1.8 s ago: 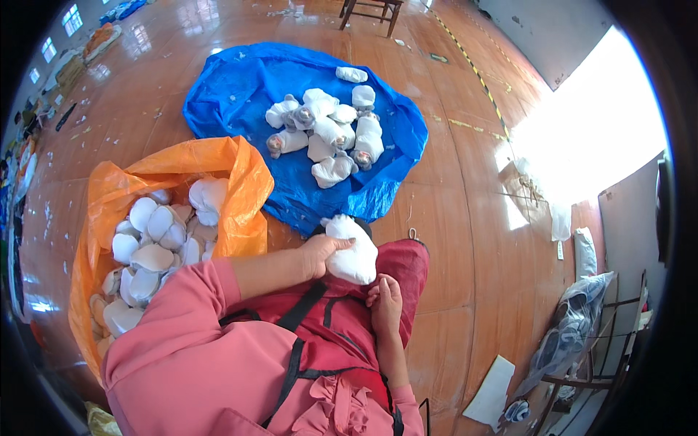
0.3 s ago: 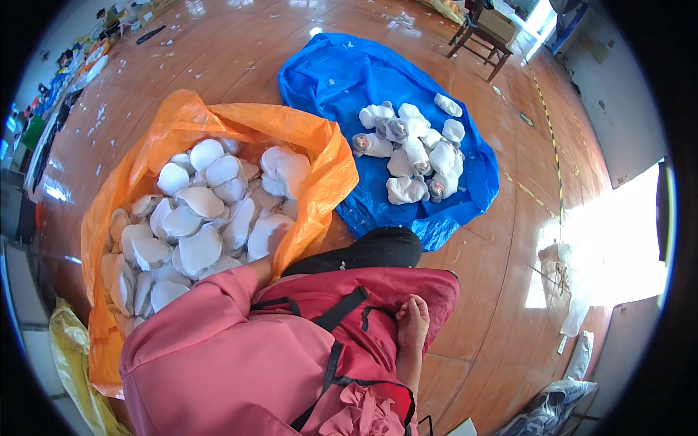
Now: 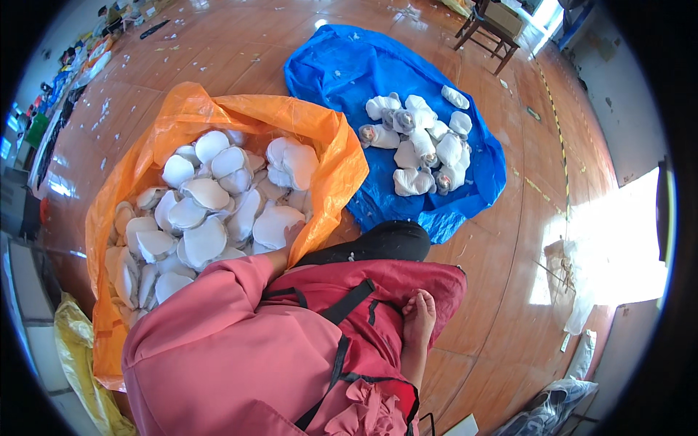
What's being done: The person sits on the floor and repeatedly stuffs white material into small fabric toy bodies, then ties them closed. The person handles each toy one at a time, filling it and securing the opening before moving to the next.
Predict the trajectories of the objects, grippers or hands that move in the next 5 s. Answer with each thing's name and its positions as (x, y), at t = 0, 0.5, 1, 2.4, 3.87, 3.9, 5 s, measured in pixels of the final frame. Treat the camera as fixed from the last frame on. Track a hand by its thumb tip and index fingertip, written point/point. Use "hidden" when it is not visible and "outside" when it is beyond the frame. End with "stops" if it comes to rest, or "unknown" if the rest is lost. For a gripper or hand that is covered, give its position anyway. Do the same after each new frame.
white fabric toy body: (277, 226) (272, 223) (271, 212) (408, 259) (418, 294) stops
left hand: (317, 237)/(312, 228) (293, 228)/(286, 219) (271, 226)/(265, 219) (389, 246)/(398, 247) (416, 279)/(419, 268) stops
right hand: (420, 294)/(419, 291) (419, 294)/(418, 290) (418, 295)/(417, 290) (430, 293)/(435, 278) (437, 296)/(424, 276) (436, 296)/(424, 277) (425, 292)/(416, 278)

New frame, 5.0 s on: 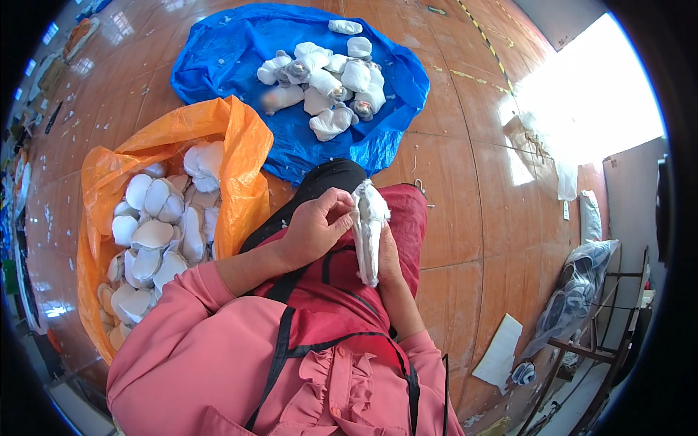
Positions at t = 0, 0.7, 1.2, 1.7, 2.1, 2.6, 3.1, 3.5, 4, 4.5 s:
white fabric toy body: (369, 231) (368, 230) (363, 227) (350, 225) (352, 226) (355, 226) (348, 226) (347, 228) (348, 232) (342, 218)
left hand: (353, 216)/(350, 205) (353, 230)/(351, 222) (353, 245)/(354, 214) (350, 213)/(360, 206) (350, 226)/(359, 207) (357, 218)/(364, 203) (350, 217)/(357, 207) (352, 221)/(358, 213) (355, 245)/(353, 226) (355, 229)/(349, 215)
right hand: (383, 223)/(369, 212) (384, 225)/(378, 210) (378, 235)/(398, 207) (364, 237)/(384, 208) (371, 230)/(379, 211) (378, 230)/(379, 217) (374, 232)/(386, 218) (377, 225)/(379, 220) (359, 246)/(354, 243) (399, 234)/(400, 220)

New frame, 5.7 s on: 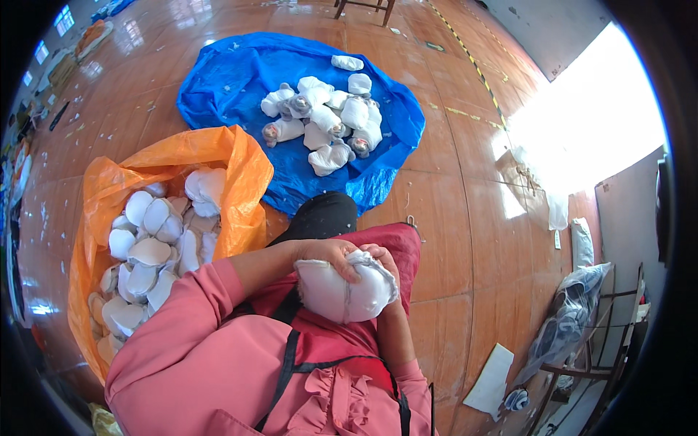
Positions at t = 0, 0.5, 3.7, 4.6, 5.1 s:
left hand: (357, 281)/(368, 278) (351, 282)/(361, 279) outside (356, 291)/(364, 270) (353, 290)/(364, 281)
right hand: (371, 262)/(368, 254) (373, 267)/(372, 265) (382, 310)/(371, 259) (375, 316)/(367, 272) (382, 300)/(373, 265)

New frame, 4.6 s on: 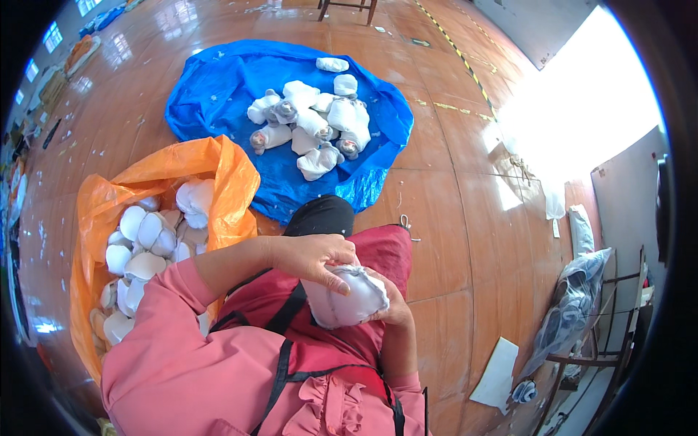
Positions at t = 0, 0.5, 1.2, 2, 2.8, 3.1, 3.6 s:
white fabric toy body: (345, 296) (345, 297) (332, 283) (330, 286) (331, 290) (327, 288) (336, 288)
left hand: (344, 297)/(354, 275) (342, 296)/(354, 286) (334, 273)/(345, 267) (334, 287)/(311, 281) (328, 305)/(335, 275) (323, 303)/(330, 270) (333, 311)/(348, 273)
right hand: (367, 321)/(356, 277) (374, 304)/(364, 269) (359, 267)/(352, 257) (356, 271)/(351, 265) (353, 284)/(351, 271) (355, 287)/(354, 272) (358, 285)/(364, 271)

